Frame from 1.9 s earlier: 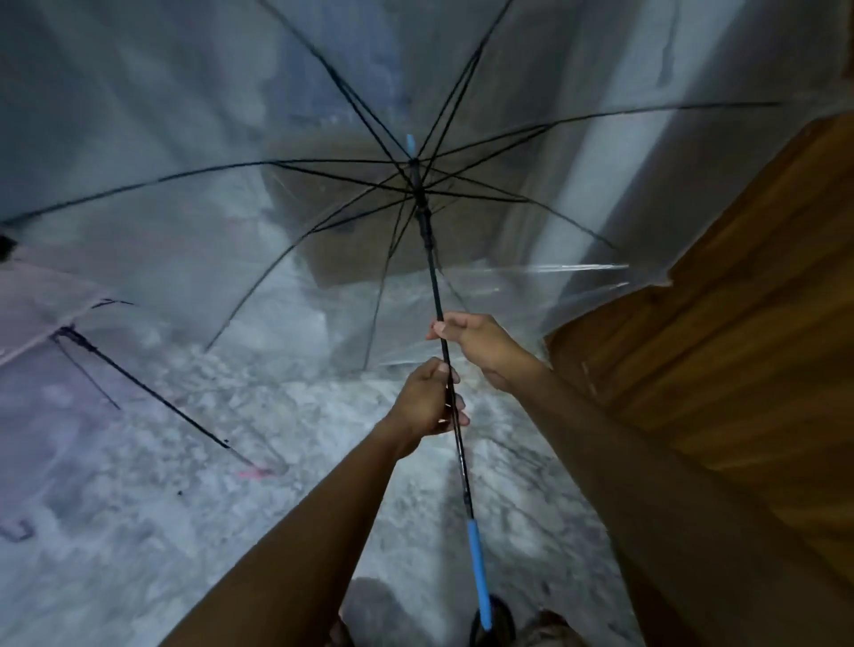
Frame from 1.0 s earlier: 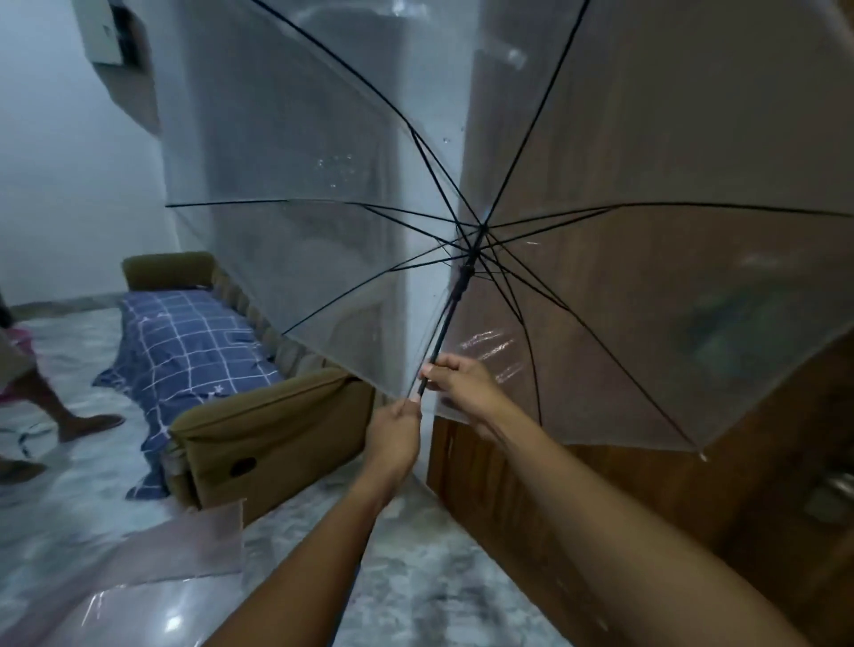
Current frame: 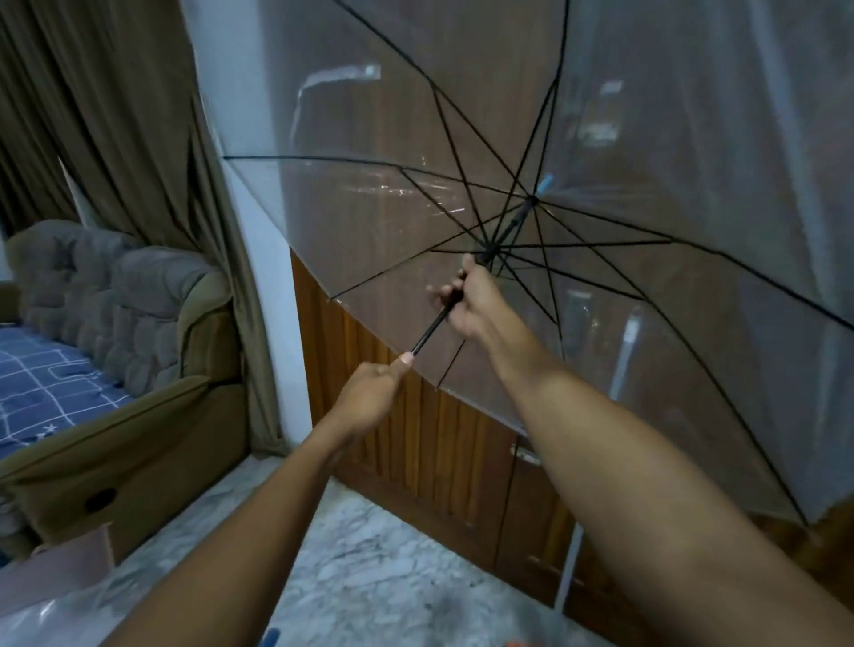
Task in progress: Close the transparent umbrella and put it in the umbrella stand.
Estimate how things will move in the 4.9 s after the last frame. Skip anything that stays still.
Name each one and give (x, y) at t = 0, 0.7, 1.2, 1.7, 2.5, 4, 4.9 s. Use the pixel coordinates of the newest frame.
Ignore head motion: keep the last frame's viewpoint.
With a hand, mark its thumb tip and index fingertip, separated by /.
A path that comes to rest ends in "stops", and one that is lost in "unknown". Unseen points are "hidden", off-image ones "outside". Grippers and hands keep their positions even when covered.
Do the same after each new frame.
transparent umbrella with blue handle: (491, 251) (495, 264) (435, 260) (451, 247) (384, 268) (242, 237) (291, 345)
left hand: (410, 352)/(386, 392) (402, 416)/(391, 458) (363, 371)/(351, 407) (335, 381)/(328, 424) (337, 367)/(328, 403) (279, 297)/(283, 286) (303, 379)/(288, 336)
right hand: (462, 259)/(456, 275) (468, 290)/(472, 290) (384, 316)/(389, 320) (414, 285)/(419, 285) (359, 319)/(349, 335) (260, 348)/(343, 244) (357, 316)/(313, 267)

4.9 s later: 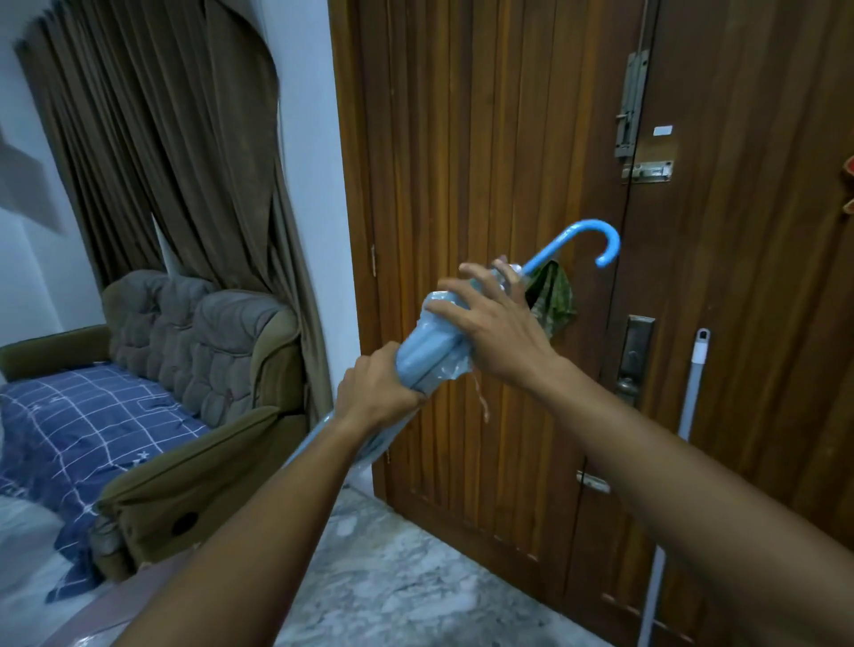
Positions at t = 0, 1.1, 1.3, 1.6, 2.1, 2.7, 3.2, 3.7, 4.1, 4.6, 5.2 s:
transparent umbrella with blue handle: (414, 367) (377, 369) (390, 367) (395, 374) (416, 393) (399, 406) (394, 402) (374, 396) stops
left hand: (425, 396)/(407, 360) (393, 366)/(392, 359) (397, 363)/(410, 362) (408, 334)/(425, 340) (403, 345)/(423, 350) (415, 381)/(412, 353) (410, 383)/(414, 361) (390, 381)/(389, 364) (380, 379)/(387, 364) (379, 379)/(384, 365) (381, 382)/(380, 366)
right hand: (467, 341)/(433, 302) (448, 321)/(443, 328) (454, 319)/(458, 331) (445, 322)/(449, 335) (423, 319)/(424, 323) (433, 320)/(447, 333) (451, 280)/(456, 282) (432, 326)/(448, 339) (426, 337)/(426, 328) (441, 331)/(434, 325) (438, 318)/(431, 311)

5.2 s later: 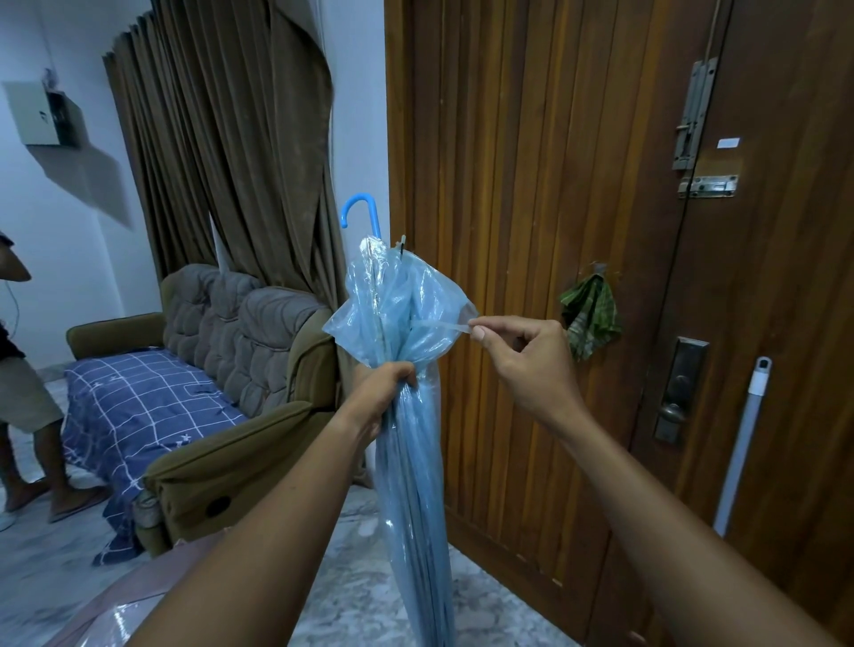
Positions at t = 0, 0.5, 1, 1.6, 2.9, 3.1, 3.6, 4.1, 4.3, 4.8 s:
transparent umbrella with blue handle: (406, 407) (405, 410) (402, 414) (425, 416) (417, 413) (423, 420) (428, 381) (424, 402) (419, 397) (427, 401)
left hand: (416, 388)/(416, 372) (403, 383)/(426, 371) (416, 388)/(429, 373) (428, 386)/(465, 387) (425, 393)/(465, 394) (436, 388)/(477, 385) (470, 397)/(430, 357) (437, 400)/(441, 369) (430, 400)/(434, 373) (431, 394)/(466, 390)
right hand: (479, 328)/(473, 321) (474, 349)/(474, 335) (465, 342)/(462, 347) (448, 341)/(460, 346) (441, 351)/(451, 371) (440, 353)/(460, 362) (421, 358)/(435, 366) (442, 346)/(457, 347) (440, 350)/(453, 360) (439, 350)/(443, 345)

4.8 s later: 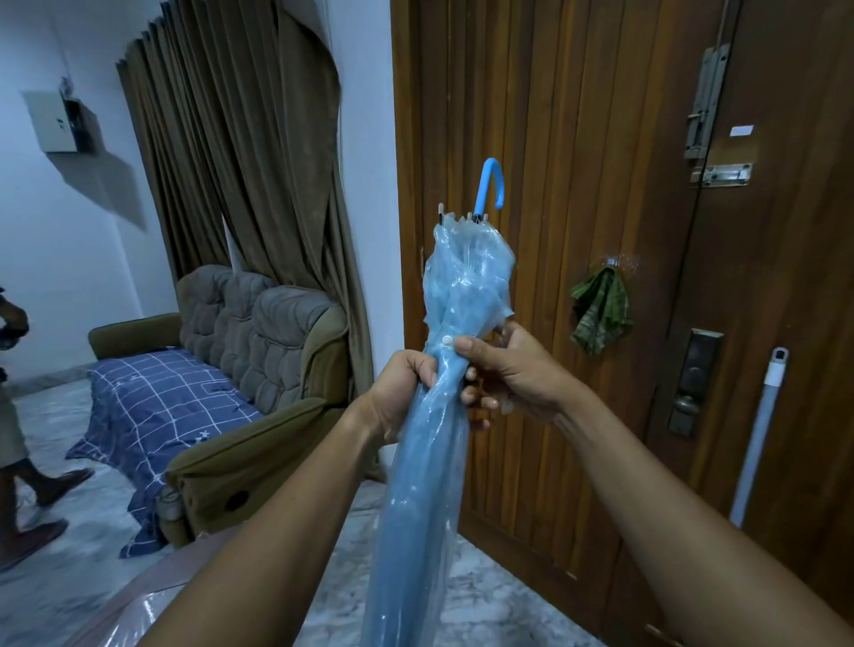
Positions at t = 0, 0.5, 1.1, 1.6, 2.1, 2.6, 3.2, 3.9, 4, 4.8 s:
transparent umbrella with blue handle: (440, 394) (440, 384) (432, 379) (434, 361) (417, 378) (423, 379) (416, 376) (422, 380) (422, 381) (464, 390)
left hand: (445, 386)/(479, 382) (460, 393)/(453, 373) (441, 402)/(456, 372) (458, 379)/(443, 350) (431, 381)/(416, 333) (418, 375)/(448, 350) (407, 313)/(437, 322) (412, 323)/(453, 327) (416, 322)/(454, 329) (460, 338)/(490, 342)
right hand: (451, 344)/(455, 339) (443, 371)/(455, 346) (453, 353)/(447, 346) (438, 349)/(435, 344) (434, 349)/(437, 346) (438, 343)/(447, 341) (415, 356)/(415, 349) (427, 349)/(426, 343) (428, 352)/(428, 347) (473, 358)/(477, 343)

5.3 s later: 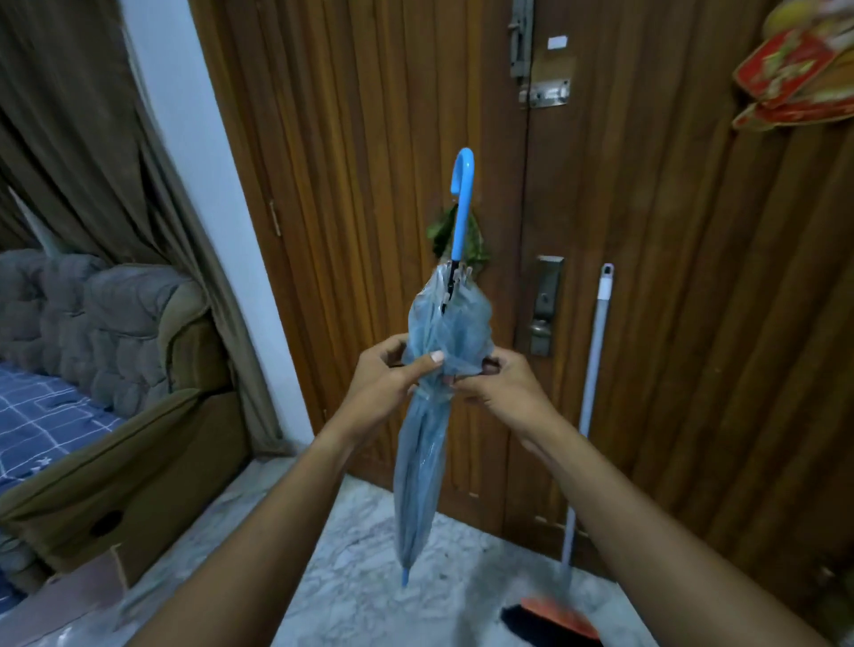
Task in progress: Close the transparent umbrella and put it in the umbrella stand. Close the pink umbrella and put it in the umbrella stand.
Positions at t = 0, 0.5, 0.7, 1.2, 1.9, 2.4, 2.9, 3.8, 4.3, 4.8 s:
transparent umbrella with blue handle: (436, 374) (747, 404) outside outside outside outside stops
pink umbrella: (60, 607) (60, 607) (60, 607) (60, 607) (60, 607) (60, 607) (60, 607) (60, 607) (60, 607) outside
left hand: (441, 355)/(436, 341) (780, 388)/(785, 372) outside outside outside (851, 527)/outside (563, 462)/(560, 467) outside outside outside
right hand: (445, 384)/(449, 355) (762, 402)/(782, 374) outside outside outside outside (599, 463)/(605, 460) outside outside outside

